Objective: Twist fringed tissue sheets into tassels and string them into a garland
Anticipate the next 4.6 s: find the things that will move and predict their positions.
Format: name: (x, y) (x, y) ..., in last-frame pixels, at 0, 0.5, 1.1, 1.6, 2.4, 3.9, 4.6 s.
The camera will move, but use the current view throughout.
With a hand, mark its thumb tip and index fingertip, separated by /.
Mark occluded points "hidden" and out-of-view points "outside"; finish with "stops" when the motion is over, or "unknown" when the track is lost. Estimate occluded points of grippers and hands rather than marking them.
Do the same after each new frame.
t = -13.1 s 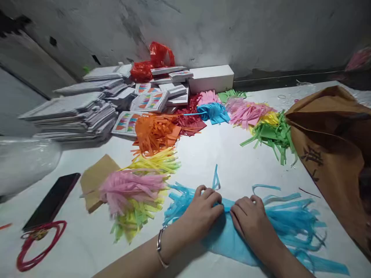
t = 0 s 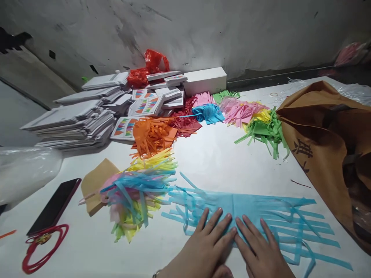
blue fringed tissue sheet: (233, 214) (230, 213) (224, 211) (224, 210) (225, 208) (221, 216) (220, 212)
left hand: outside/(233, 229) (213, 241)/(227, 222) (209, 216)/(214, 220) (210, 207)/(208, 211) (234, 273)/(232, 216) (208, 224)/(213, 227) (206, 207)/(203, 217)

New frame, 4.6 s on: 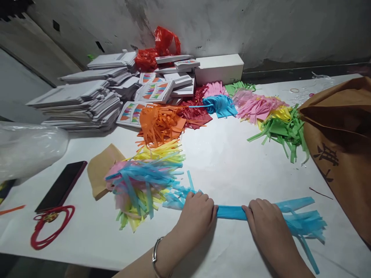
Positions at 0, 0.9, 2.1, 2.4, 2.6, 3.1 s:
left hand: (214, 205)/(210, 214) (219, 215)/(223, 219) (219, 212)/(223, 216) (220, 212)/(223, 215) (219, 211)/(221, 216) (218, 208)/(219, 214)
right hand: (246, 205)/(250, 215) (236, 220)/(230, 228) (238, 217)/(231, 223) (233, 216)/(226, 224) (230, 216)/(225, 222) (252, 216)/(246, 216)

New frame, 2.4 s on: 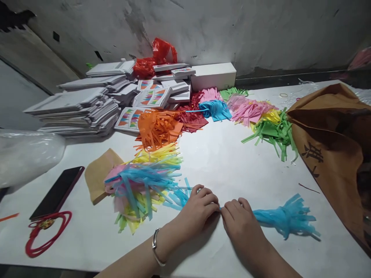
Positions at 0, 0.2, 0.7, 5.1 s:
blue fringed tissue sheet: (221, 210) (220, 211) (229, 215) (253, 254)
left hand: (217, 210)/(219, 213) (216, 209)/(218, 214) (215, 206)/(216, 212) outside
right hand: (229, 213)/(223, 222) (227, 213)/(222, 220) (247, 213)/(242, 213) unknown

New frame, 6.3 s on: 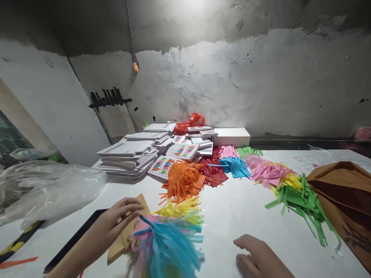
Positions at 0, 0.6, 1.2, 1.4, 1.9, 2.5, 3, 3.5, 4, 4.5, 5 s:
left hand: (142, 212)/(146, 212) (213, 188)/(212, 185) (204, 182)/(206, 184) (207, 186)/(209, 188) (211, 184)/(211, 186) (215, 181)/(215, 181) (215, 177)/(215, 177) (215, 178)/(215, 179) unknown
right hand: (240, 243)/(232, 236) (207, 176)/(209, 174) unknown

